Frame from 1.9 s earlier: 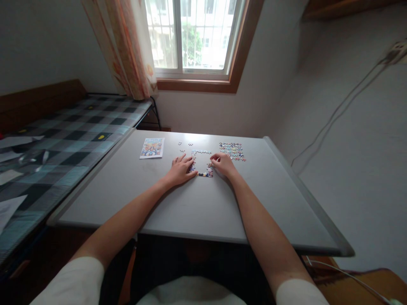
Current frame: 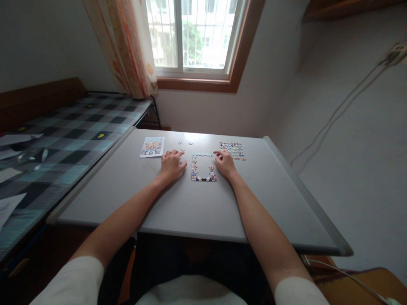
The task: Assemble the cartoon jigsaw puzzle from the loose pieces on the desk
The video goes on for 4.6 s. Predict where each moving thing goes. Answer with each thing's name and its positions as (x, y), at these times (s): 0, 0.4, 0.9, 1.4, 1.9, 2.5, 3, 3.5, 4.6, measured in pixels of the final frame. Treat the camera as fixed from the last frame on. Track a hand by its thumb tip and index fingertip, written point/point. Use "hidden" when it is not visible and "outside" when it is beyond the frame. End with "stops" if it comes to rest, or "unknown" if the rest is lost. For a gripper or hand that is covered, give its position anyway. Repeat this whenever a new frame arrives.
small jigsaw piece: hidden (177, 159) (181, 159) (189, 158) (191, 159) (179, 157) hidden hidden hidden
small jigsaw piece: (191, 143) (191, 143) (191, 143) (191, 143) (191, 143) (191, 143) (191, 143) (195, 146) (206, 146)
left hand: (185, 160)/(185, 154) (179, 159)/(175, 158) (181, 160)/(180, 159) (188, 162)/(190, 158) (190, 161)/(189, 160) (181, 156)/(182, 156) (195, 170)/(196, 161) (194, 171)/(195, 164) (194, 171)/(197, 161)
right hand: (218, 157)/(213, 153) (217, 158)/(212, 156) (216, 158)/(212, 156) (216, 157)/(211, 155) (210, 157)/(204, 156) (212, 157)/(206, 157) (200, 151)/(195, 150) (196, 146)/(194, 148) (206, 148)/(206, 146)

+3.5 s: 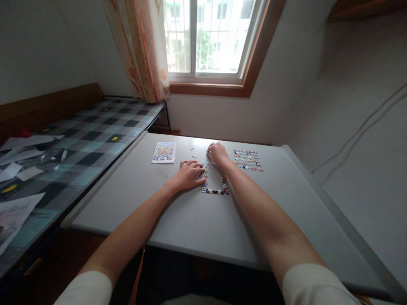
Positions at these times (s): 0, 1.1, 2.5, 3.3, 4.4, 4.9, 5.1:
small jigsaw piece: (208, 153) (221, 154) (224, 174) stops
left hand: (206, 180)/(206, 173) (206, 179)/(209, 169) (208, 183)/(210, 175) (218, 197)/(225, 185) stops
right hand: (208, 153)/(206, 155) (219, 155)/(219, 153) (224, 175)/(222, 174) (224, 175)/(221, 174) (223, 175)/(222, 175) (223, 173)/(221, 174) (225, 171)/(223, 171)

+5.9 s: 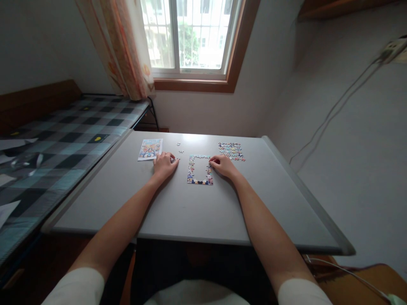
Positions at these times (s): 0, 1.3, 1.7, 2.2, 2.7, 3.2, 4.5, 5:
small jigsaw piece: (177, 159) (195, 164) (210, 156) (208, 158) (208, 160) (208, 162) (205, 168) (206, 167)
left hand: (178, 160)/(174, 160) (194, 166)/(194, 165) (205, 186)/(211, 173) (202, 184)/(204, 175) (200, 180)/(202, 167) (198, 180)/(200, 168) (203, 188)/(209, 175) (202, 188)/(209, 175)
right hand: (211, 163)/(209, 164) (198, 163)/(196, 165) (212, 156)/(210, 157) (210, 159)/(208, 160) (209, 160)/(208, 161) (210, 161)/(208, 162) (207, 167)/(206, 167) (207, 166)/(205, 166)

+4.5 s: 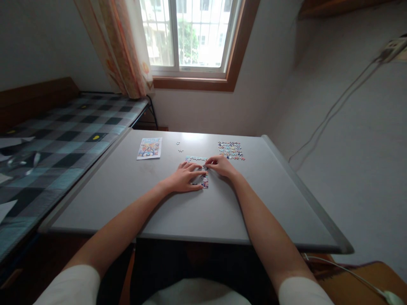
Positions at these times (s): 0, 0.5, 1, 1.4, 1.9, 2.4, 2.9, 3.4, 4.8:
small jigsaw piece: (181, 151) (181, 151) (181, 151) (181, 151) (180, 152) (180, 154) (178, 155) (180, 158) (194, 161)
left hand: (202, 187)/(208, 174) (202, 188)/(208, 174) (202, 187)/(208, 174) (202, 188)/(208, 174) (186, 162)/(184, 151) (181, 159)/(183, 156) (181, 159)/(179, 157) (181, 160)/(179, 159) (196, 166)/(196, 158)
right hand: (207, 166)/(205, 166) (207, 165)/(205, 165) (208, 166)/(206, 166) (208, 166)/(206, 166) (210, 161)/(207, 161) (210, 162)/(207, 162) (210, 162)/(207, 162) (210, 162)/(207, 162) (195, 163)/(194, 165)

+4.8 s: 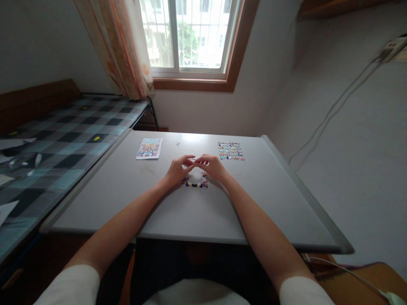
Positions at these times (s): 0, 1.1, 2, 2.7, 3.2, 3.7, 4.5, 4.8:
small jigsaw piece: (194, 161) (205, 162) stops
small jigsaw piece: (177, 143) (177, 143) (177, 143) (177, 143) (177, 143) (179, 149) (181, 150) (188, 148)
left hand: (196, 166)/(196, 158) (202, 187)/(208, 178) (203, 187)/(208, 177) (194, 166)/(195, 159) (180, 150)/(178, 142) (179, 150)/(178, 149) (180, 150)/(179, 151) (186, 150)/(186, 150)
right hand: (195, 164)/(194, 165) (205, 164)/(204, 163) (205, 164)/(205, 164) (209, 160)/(206, 160) stops

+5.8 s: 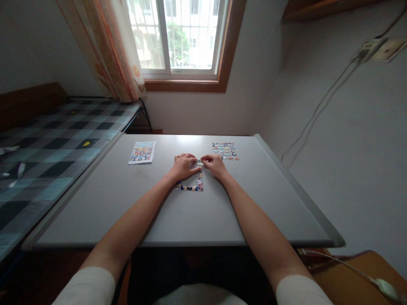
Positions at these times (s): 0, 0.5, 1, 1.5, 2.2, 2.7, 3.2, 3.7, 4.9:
left hand: (200, 169)/(199, 162) (200, 168)/(199, 162) (199, 167)/(199, 166) (198, 167)/(198, 166) (197, 163)/(198, 163) (188, 154)/(190, 154) (183, 166)/(184, 161) (185, 168)/(185, 159) (187, 171)/(185, 162)

